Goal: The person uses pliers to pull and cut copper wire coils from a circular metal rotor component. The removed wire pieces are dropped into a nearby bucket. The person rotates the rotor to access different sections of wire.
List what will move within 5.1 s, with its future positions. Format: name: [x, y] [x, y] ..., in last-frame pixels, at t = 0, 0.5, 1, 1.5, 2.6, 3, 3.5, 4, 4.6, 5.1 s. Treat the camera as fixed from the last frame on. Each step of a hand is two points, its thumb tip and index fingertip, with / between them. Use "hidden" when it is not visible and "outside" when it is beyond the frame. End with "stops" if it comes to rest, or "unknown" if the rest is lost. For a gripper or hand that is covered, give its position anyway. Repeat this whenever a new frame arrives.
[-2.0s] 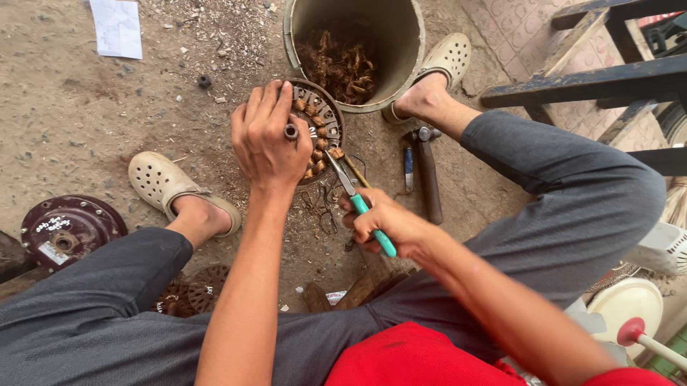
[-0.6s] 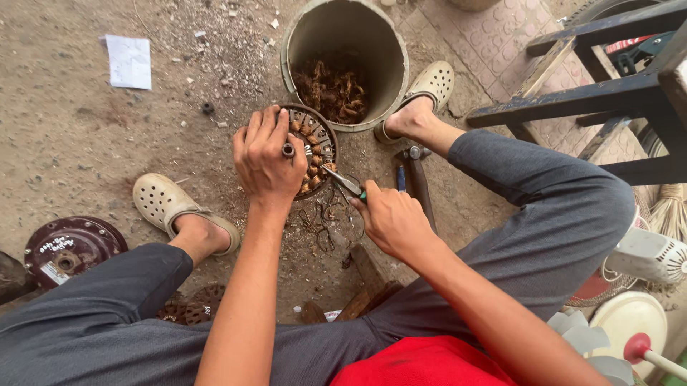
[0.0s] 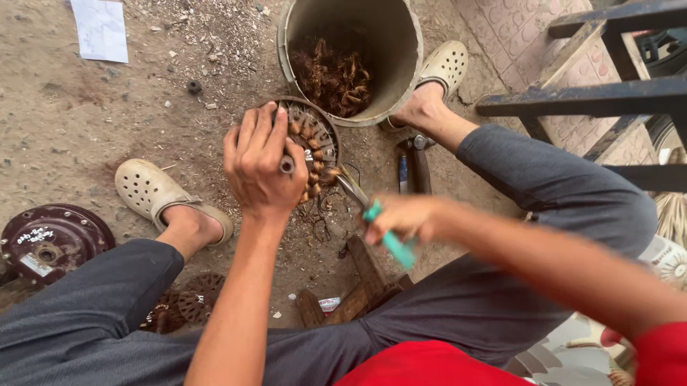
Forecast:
teal-handled long-nose pliers: [370, 212] [381, 232] [391, 132] [459, 205] [453, 209] [431, 204] [415, 201] [363, 208] [424, 189] [402, 230]
small copper wire coil piece: [333, 173] [355, 194] hidden hidden hidden hidden hidden hidden hidden hidden
left hand: [284, 134]/[283, 108] [279, 130]/[278, 99] [280, 144]/[279, 116] [300, 131]/[279, 111] [312, 141]/[284, 124] [318, 141]/[288, 122] [318, 140]/[288, 122] [326, 153]/[282, 110] [322, 152]/[277, 113] [319, 148]/[279, 114]
right hand: [370, 239]/[369, 231] [362, 246]/[366, 259] [397, 154]/[403, 129] [398, 223]/[433, 189] [410, 217]/[434, 199] [404, 227]/[427, 206] [409, 231]/[421, 229] [373, 220]/[382, 240] [407, 223]/[401, 235] [418, 261]/[418, 262]

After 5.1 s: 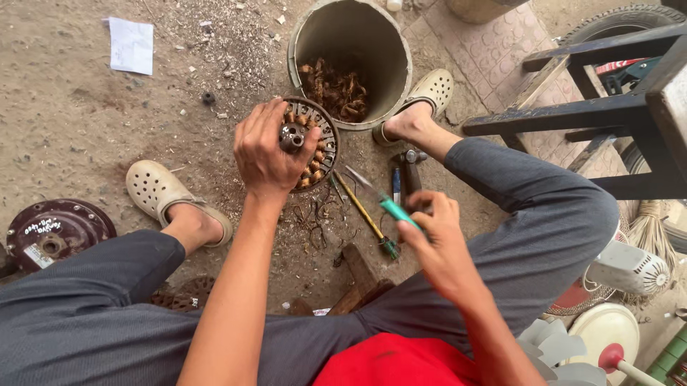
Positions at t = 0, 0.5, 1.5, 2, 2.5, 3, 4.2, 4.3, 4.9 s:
teal-handled long-nose pliers: [388, 204] [370, 224] [353, 216] [343, 205] [346, 203] [342, 213] [347, 190] [346, 196] [338, 206]
left hand: [316, 126]/[283, 101] [319, 125]/[288, 105] [320, 123]/[287, 104] [321, 121]/[289, 102] [323, 113]/[283, 90] [322, 110]/[282, 91] [299, 115]/[287, 92] [301, 114]/[287, 91] [308, 105]/[287, 90]
right hand: [402, 229]/[403, 235] [381, 256]/[359, 242] [369, 229]/[359, 235] [342, 211]/[340, 219] [343, 204]/[349, 205] [342, 231]/[346, 230] [356, 204]/[362, 188] [352, 211]/[362, 195] [348, 236]/[337, 222]

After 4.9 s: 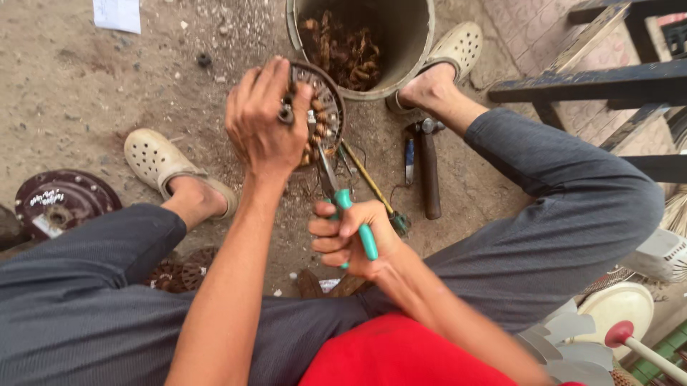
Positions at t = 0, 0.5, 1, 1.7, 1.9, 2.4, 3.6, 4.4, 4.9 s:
teal-handled long-nose pliers: [340, 199] [341, 215] [337, 201] [338, 204] [337, 196] [349, 215] [362, 181] [372, 167] [375, 179]
left hand: [306, 85]/[284, 66] [307, 92]/[287, 72] [319, 91]/[286, 75] [301, 78]/[282, 62] [289, 71]/[276, 63] [294, 91]/[271, 72] [287, 91]/[273, 73] [314, 89]/[299, 69] [301, 94]/[297, 84]
right hand: [350, 234]/[338, 216] [343, 239]/[328, 225] [338, 233]/[347, 192] [341, 240]/[334, 213] [338, 220]/[329, 202] [347, 242]/[336, 217] [368, 196]/[376, 158] [375, 207]/[389, 199] [364, 206]/[390, 190]

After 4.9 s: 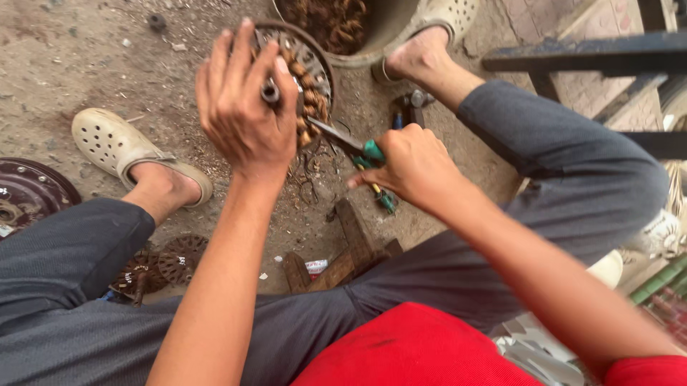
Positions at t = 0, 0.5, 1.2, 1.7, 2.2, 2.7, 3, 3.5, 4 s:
teal-handled long-nose pliers: [365, 154] [353, 152] [347, 147] [356, 141] [367, 152] [341, 164] [349, 155] [359, 161] [374, 153]
round metal rotor with copper coils: [279, 91] [269, 89] [260, 71] [268, 87] [265, 84] [264, 73] [267, 67] [278, 79] [281, 110]
left hand: [277, 53]/[272, 40] [288, 67]/[271, 42] [269, 48]/[259, 23] [269, 44]/[262, 26] [272, 38]/[262, 25] [270, 35]/[261, 20] [271, 35]/[264, 17] [292, 51]/[262, 10] [298, 89]/[303, 43]
right hand: [354, 185]/[382, 167] [355, 177]/[377, 170] [357, 172]/[367, 167] [369, 171]/[371, 148] [396, 169]/[388, 122] [355, 176]/[313, 189] [398, 170]/[320, 164] [380, 196]/[334, 188] [402, 188]/[389, 162]

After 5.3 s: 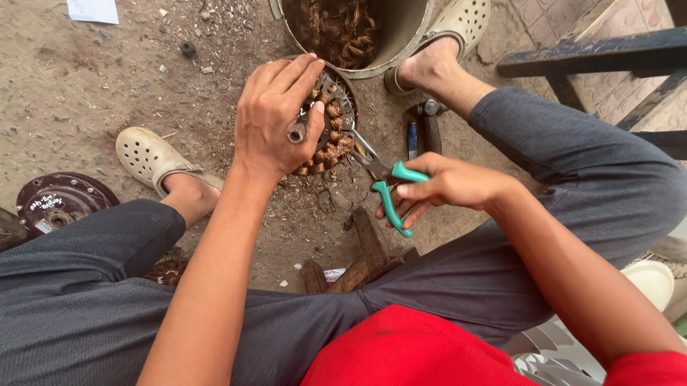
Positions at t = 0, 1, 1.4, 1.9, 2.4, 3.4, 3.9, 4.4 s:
teal-handled long-nose pliers: [388, 177] [394, 166] [394, 142] [406, 168] [412, 161] [395, 136] [403, 159] [419, 162]
round metal rotor with copper coils: [304, 125] [305, 124] [307, 127] [309, 140] [319, 120] [312, 132] [314, 141] [324, 131]
left hand: [314, 104]/[314, 62] [328, 107]/[328, 63] [324, 109]/[318, 72] [326, 125]/[318, 88] [341, 117]/[333, 79] [314, 119]/[316, 83] [317, 126]/[318, 92] [333, 122]/[332, 82]
right hand: [398, 188]/[386, 194] [417, 193]/[379, 154] [414, 171]/[399, 133] [411, 196]/[397, 191] [417, 182]/[406, 204] [411, 149]/[409, 129] [400, 179]/[407, 170] [423, 175]/[418, 207]

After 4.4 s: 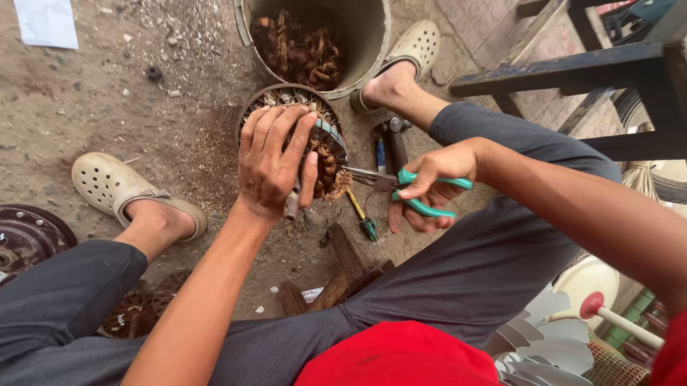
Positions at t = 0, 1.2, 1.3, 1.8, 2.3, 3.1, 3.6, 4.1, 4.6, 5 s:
teal-handled long-nose pliers: [398, 184] [363, 227] [362, 225] [390, 180] [385, 179] [343, 203] [360, 223] [380, 191] [382, 177] [379, 177]
round metal rotor with copper coils: [303, 161] [313, 167] [310, 164] [309, 160] [308, 156] [291, 138] [294, 163] [299, 162] [296, 158] [280, 156]
left hand: [311, 152]/[308, 112] [331, 146]/[337, 121] [333, 147]/[337, 122] [337, 142]/[337, 119] [338, 135]/[291, 97] [296, 121]/[288, 93] [306, 144]/[299, 119] [313, 143]/[304, 122] [312, 143]/[300, 118] [296, 139]/[251, 113]
right hand: [404, 197]/[401, 229] [365, 225]/[351, 250] [350, 233]/[331, 254] [386, 191]/[410, 150] [400, 198]/[398, 189] [328, 224]/[336, 217] [348, 252]/[338, 227] [402, 209]/[387, 187] [371, 196]/[391, 174] [389, 194]/[400, 186]

